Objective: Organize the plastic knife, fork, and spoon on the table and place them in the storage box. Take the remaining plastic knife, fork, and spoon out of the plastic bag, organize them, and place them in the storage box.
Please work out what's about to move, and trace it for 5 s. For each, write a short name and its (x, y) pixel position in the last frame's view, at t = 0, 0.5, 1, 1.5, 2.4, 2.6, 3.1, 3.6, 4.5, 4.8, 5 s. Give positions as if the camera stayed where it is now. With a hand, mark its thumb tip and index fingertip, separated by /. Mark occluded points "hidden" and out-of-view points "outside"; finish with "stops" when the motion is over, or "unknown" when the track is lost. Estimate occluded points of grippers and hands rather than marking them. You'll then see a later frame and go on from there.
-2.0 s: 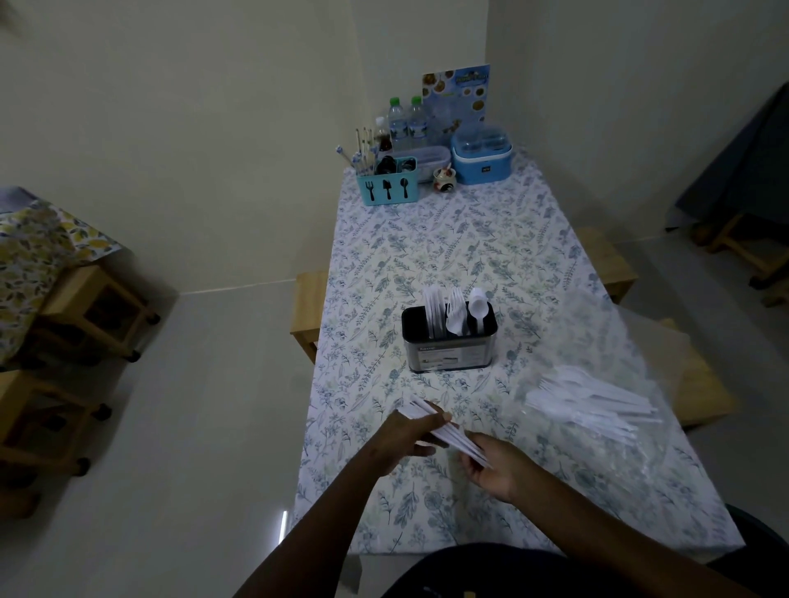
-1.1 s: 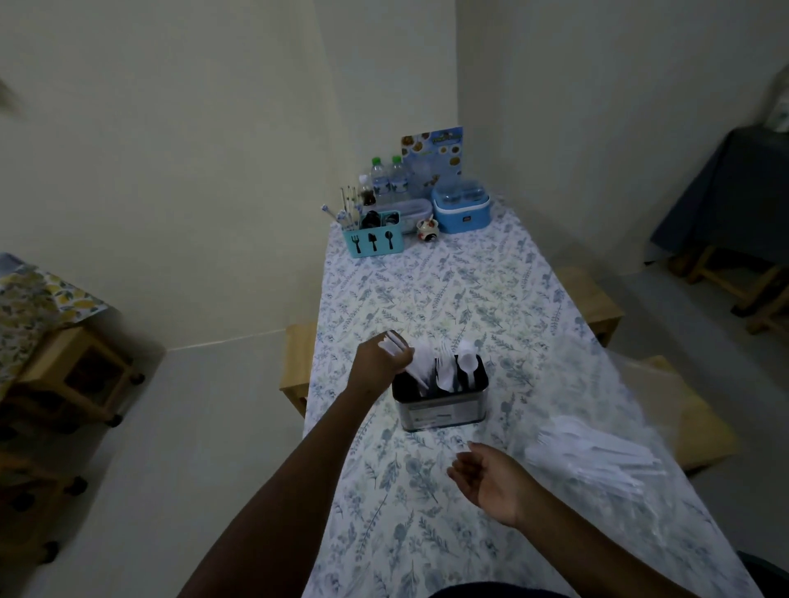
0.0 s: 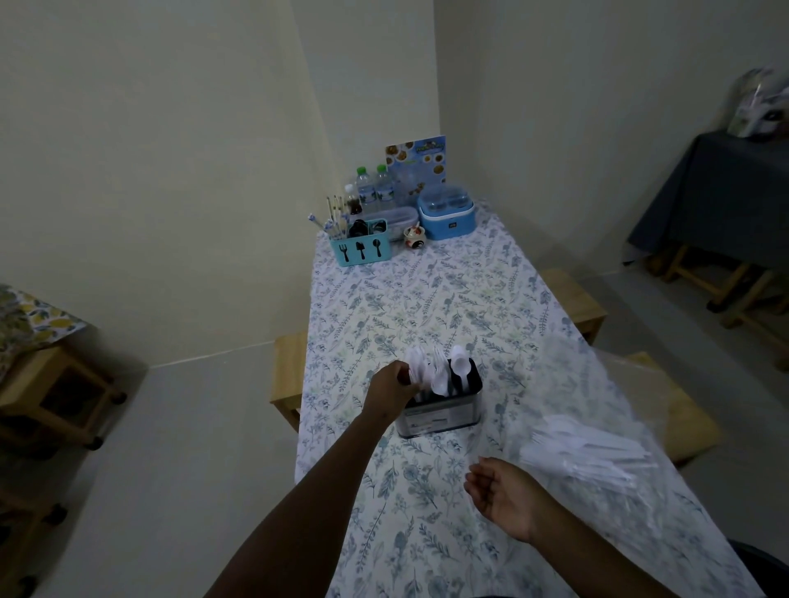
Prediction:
clear plastic bag: (588, 434) (588, 434) (588, 434) (602, 436) (604, 454) (602, 446) (601, 394) (600, 415) (592, 444) (584, 442) (585, 441)
pile of mixed white plastic cutlery: (586, 453) (586, 453) (586, 453) (586, 453) (574, 459) (573, 456) (593, 427) (580, 448) (563, 460) (558, 459) (554, 458)
left hand: (422, 384)/(408, 383) (447, 435)/(441, 423) (531, 512)/(528, 508) (573, 519)/(563, 520) (532, 490)/(544, 493) (536, 486)/(545, 489) (547, 467)/(549, 477) (534, 481)/(543, 493) (538, 510)/(536, 513) (529, 504)/(533, 506) (507, 507)/(517, 504)
right hand: (475, 462)/(468, 472) (496, 478)/(491, 483) (584, 542)/(580, 529) (605, 521)/(600, 524) (651, 456)/(676, 436) (673, 438)/(715, 433) (668, 369)/(669, 360) (671, 390)/(672, 389) (576, 518)/(574, 513) (566, 518)/(561, 523) (571, 521)/(564, 531)

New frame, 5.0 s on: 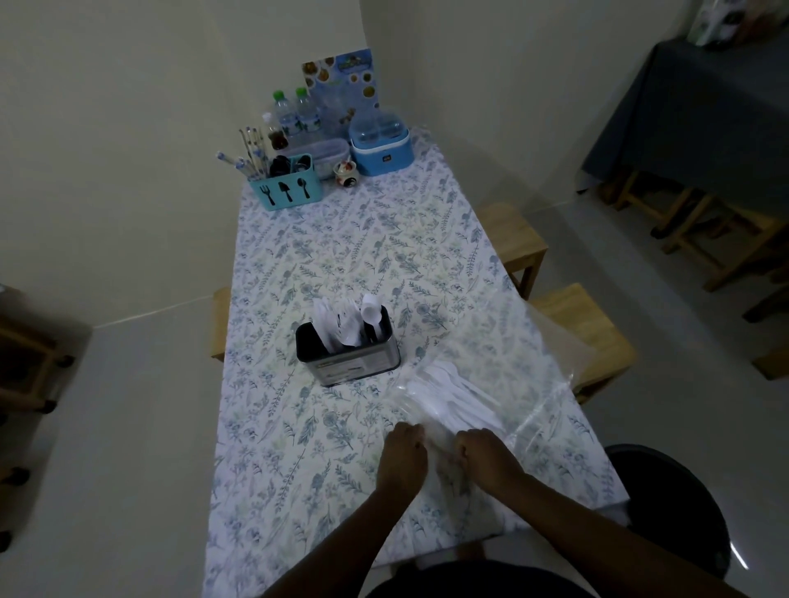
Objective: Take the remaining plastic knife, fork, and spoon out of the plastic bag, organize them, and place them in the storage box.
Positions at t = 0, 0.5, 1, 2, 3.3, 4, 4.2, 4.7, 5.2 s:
pile of mixed white plastic cutlery: (452, 399) (447, 404) (447, 404) (462, 390) (446, 440) (402, 451) (399, 468) (383, 463) (367, 459)
left hand: (414, 444)/(425, 440) (416, 457)/(435, 435) (417, 462)/(430, 437) (445, 431)/(449, 417) (419, 450)/(425, 426) (376, 447)/(390, 431) (366, 465)/(386, 453) (353, 468)/(376, 463) (338, 466)/(373, 432)
right hand: (471, 452)/(464, 460) (470, 443)/(472, 457) (499, 425)/(494, 431) (481, 421)/(480, 432) (480, 423)/(477, 428) (517, 409)/(505, 410) (507, 438)/(501, 439) (436, 509)/(426, 470) (411, 522)/(404, 485)

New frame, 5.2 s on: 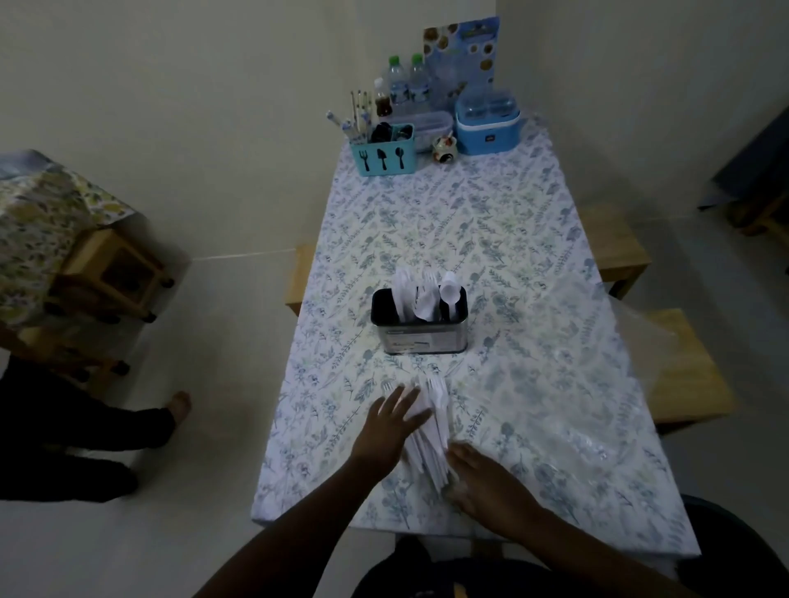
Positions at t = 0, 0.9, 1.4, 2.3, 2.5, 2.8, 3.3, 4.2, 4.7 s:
pile of mixed white plastic cutlery: (428, 429) (335, 422) (335, 409) stops
bunch of white plastic spoons: hidden hidden hidden hidden (379, 420) (368, 416) (362, 424) (370, 422) (359, 429)
left hand: (390, 430)/(429, 407) (379, 428)/(384, 393) (363, 404)/(367, 399) (357, 396)/(361, 399) (366, 386)/(373, 396) (354, 394)/(358, 397) (348, 397)/(352, 393) (354, 403)/(363, 405) (332, 406)/(337, 409)
right hand: (451, 502)/(449, 466) (417, 465)/(428, 443) (410, 441)/(409, 444) (398, 424)/(397, 434) (382, 440)/(387, 448) (403, 444)/(410, 447) (401, 447)/(415, 435) (380, 443)/(386, 442) (384, 427)/(389, 450)

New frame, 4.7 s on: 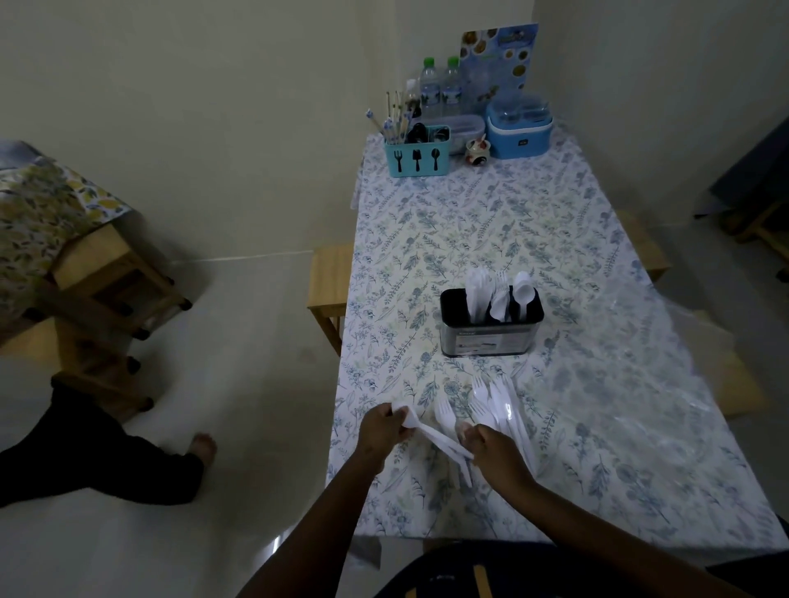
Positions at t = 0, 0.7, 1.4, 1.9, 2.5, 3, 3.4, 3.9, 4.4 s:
pile of mixed white plastic cutlery: (503, 417) (503, 417) (503, 417) (503, 417) (502, 409) (493, 414) (494, 418) (509, 420) (518, 427)
bunch of white plastic spoons: (433, 434) (410, 428) (435, 421) (426, 424) (435, 423) (437, 426) (437, 424) (433, 427) (413, 426)
left hand: (403, 411)/(407, 414) (386, 391)/(388, 415) (405, 395)/(417, 405) (404, 398)/(413, 414) (411, 396)/(415, 412) (414, 399)/(418, 414) (418, 399)/(422, 415) (411, 397)/(410, 416) (381, 407)/(390, 417)
right hand: (465, 431)/(472, 455) (466, 445)/(465, 456) (468, 436)/(463, 442) (488, 447)/(491, 431) (498, 454)/(496, 430) (482, 450)/(504, 410) (471, 478)/(477, 441) (476, 477)/(480, 441) (483, 453)/(487, 434)

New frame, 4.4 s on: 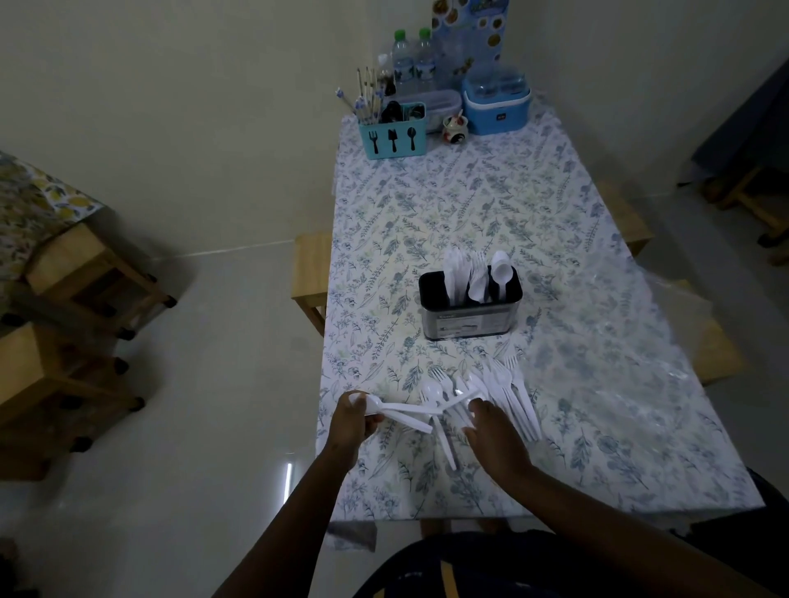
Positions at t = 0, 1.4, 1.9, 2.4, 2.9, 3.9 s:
bunch of white plastic spoons: (397, 412) (438, 417) (446, 419) (461, 392) (506, 266) (512, 271)
left hand: (364, 395)/(373, 404) (398, 383)/(414, 394) (416, 394)/(424, 405) (448, 372)/(453, 385) (489, 247)/(496, 261) (504, 307)/(501, 291)
right hand: (467, 433)/(471, 414) (466, 427)/(471, 437) (469, 420)/(472, 424) (487, 408)/(479, 418) (513, 386)/(510, 393) (533, 403)/(532, 407)

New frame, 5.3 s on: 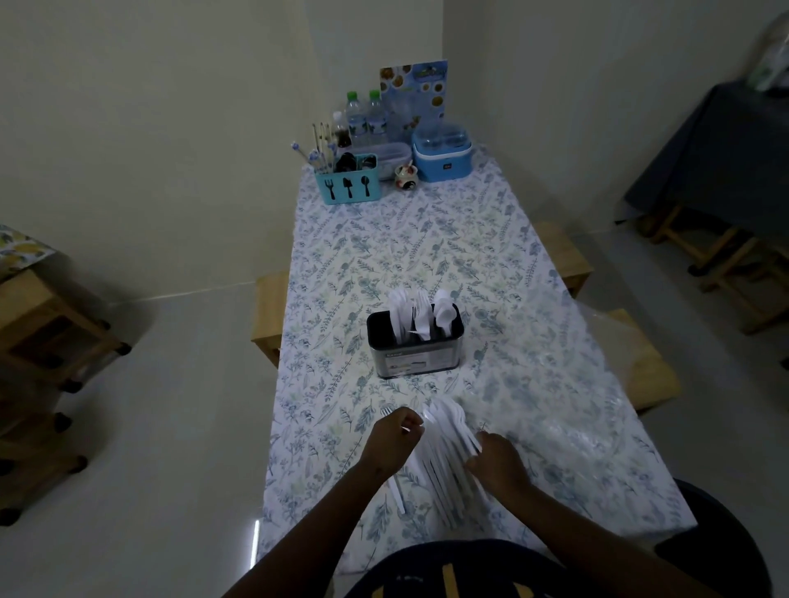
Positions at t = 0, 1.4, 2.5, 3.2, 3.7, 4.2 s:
bunch of white plastic forks: hidden (359, 440) (362, 447) (342, 455) (330, 473) (335, 476)
left hand: (420, 425)/(420, 425) (341, 417)/(346, 422) (332, 421)/(347, 430) (313, 435)/(317, 440) (302, 453)/(307, 457) (308, 453)/(314, 452)
right hand: (472, 462)/(477, 457) (414, 444)/(408, 432) (393, 462)/(401, 461) (391, 472)/(403, 454) (397, 470)/(401, 454) (405, 468)/(410, 471)

